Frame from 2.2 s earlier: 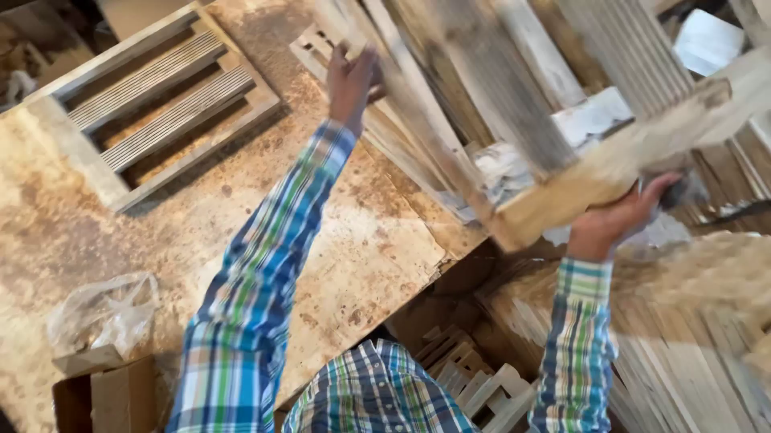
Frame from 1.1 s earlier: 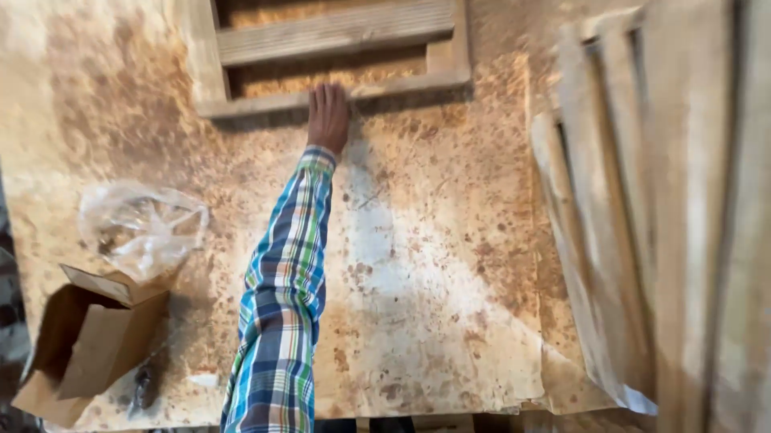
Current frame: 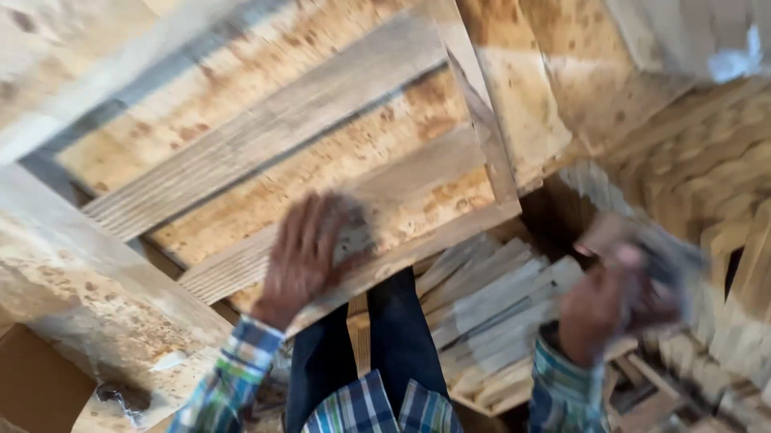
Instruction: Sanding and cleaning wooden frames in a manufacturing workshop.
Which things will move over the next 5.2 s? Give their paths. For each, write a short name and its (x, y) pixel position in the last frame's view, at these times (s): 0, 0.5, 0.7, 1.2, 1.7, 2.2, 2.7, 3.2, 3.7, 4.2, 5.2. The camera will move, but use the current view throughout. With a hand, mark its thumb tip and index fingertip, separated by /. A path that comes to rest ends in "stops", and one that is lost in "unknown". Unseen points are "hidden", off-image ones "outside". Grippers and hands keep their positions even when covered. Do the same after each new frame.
slatted wooden frame: (283, 174) (230, 137) (209, 142) (194, 157) (181, 171) (174, 158) (184, 153) (195, 157) (188, 160) (185, 159) (172, 168)
small dark piece of sandpaper: (644, 250) (522, 245) (465, 247) (364, 245) (359, 241) (383, 250) (337, 157) (333, 152) (326, 152) (332, 192) (349, 230)
left hand: (363, 253)/(341, 204) (249, 231)/(248, 175) (216, 209)/(223, 164) unknown
right hand: (594, 235)/(585, 236) (507, 240)/(510, 226) (459, 250)/(449, 241) (366, 259)/(351, 248) (358, 252)/(344, 240) (385, 247)/(382, 244) (350, 174)/(330, 171) (349, 165)/(332, 154) (336, 148)/(316, 140) (330, 184)/(329, 173) (353, 237)/(338, 229)

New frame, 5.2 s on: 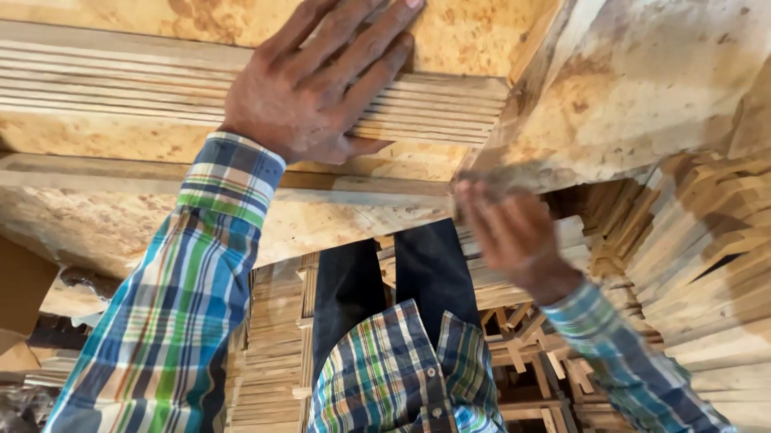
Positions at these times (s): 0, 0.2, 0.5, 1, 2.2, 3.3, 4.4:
slatted wooden frame: (247, 30) (243, 30) (243, 27) (216, 6) (233, 16) (241, 14) (335, 104)
small dark piece of sandpaper: (479, 188) (502, 170) (499, 184) (591, 72) outside outside (31, 272)
left hand: (358, 125)/(393, 39) (365, 137)/(386, 46) (376, 138)/(391, 45) (376, 165)/(404, 53) (378, 166)/(402, 54) (395, 164)/(414, 67) (460, 232)/(462, 198)
right hand: (477, 196)/(470, 184) (494, 181)/(489, 165) (490, 188)/(496, 173) (591, 97)/(594, 78) outside outside (8, 257)/outside

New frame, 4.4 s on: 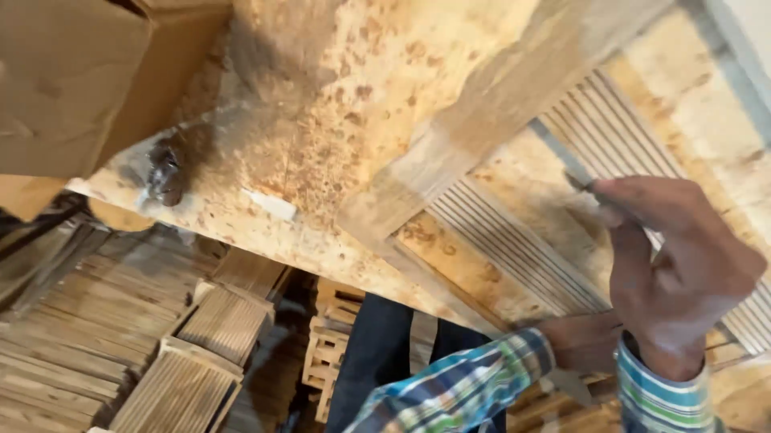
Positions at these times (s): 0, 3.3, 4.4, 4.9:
slatted wooden frame: (572, 198) hidden (507, 178) (506, 193)
small dark piece of sandpaper: (588, 186) (470, 186) (542, 4) (629, 50)
right hand: (606, 167)/(608, 152) (477, 182)/(493, 176) (581, 6)/outside (661, 40)/(629, 28)

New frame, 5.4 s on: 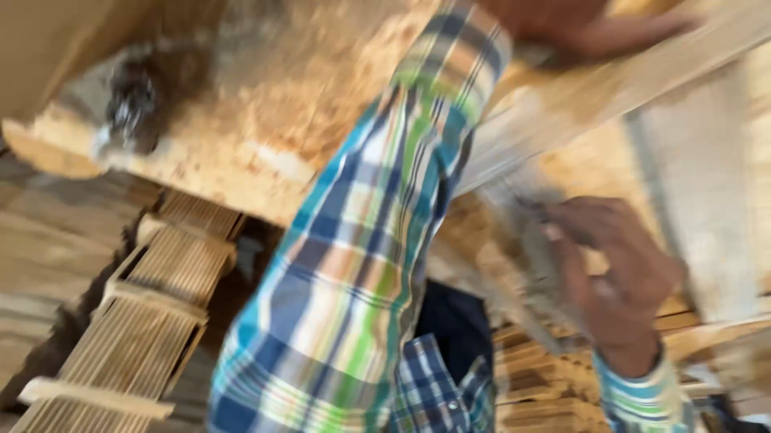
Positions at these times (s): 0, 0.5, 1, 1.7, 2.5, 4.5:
slatted wooden frame: (614, 204) (557, 243) (557, 243) (557, 243) (661, 245) hidden
small dark piece of sandpaper: (536, 216) (411, 209) (389, 189) (467, 255) (442, 329) (555, 16)
left hand: (616, 39)/(645, 14) (405, 168)/(423, 139) (332, 186)/(323, 170) (358, 205)/(352, 181) (432, 244)/(456, 222) unknown
right hand: (557, 215)/(563, 204) (405, 229)/(400, 223) (390, 207)/(386, 213) (495, 268)/(466, 253) (439, 329)/(438, 319) (550, 8)/outside

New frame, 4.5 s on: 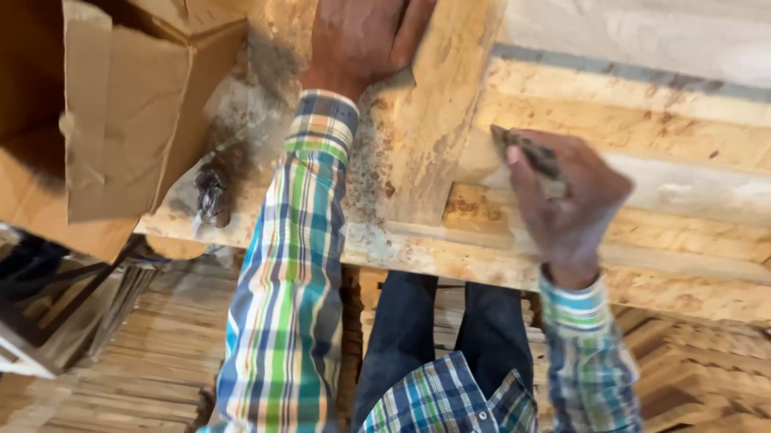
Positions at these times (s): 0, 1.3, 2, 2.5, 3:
slatted wooden frame: hidden (584, 77) (559, 74) (561, 72) (557, 89)
small dark piece of sandpaper: (524, 150) outside outside outside outside
right hand: (519, 147)/(522, 136) (494, 18)/(491, 0) outside outside outside

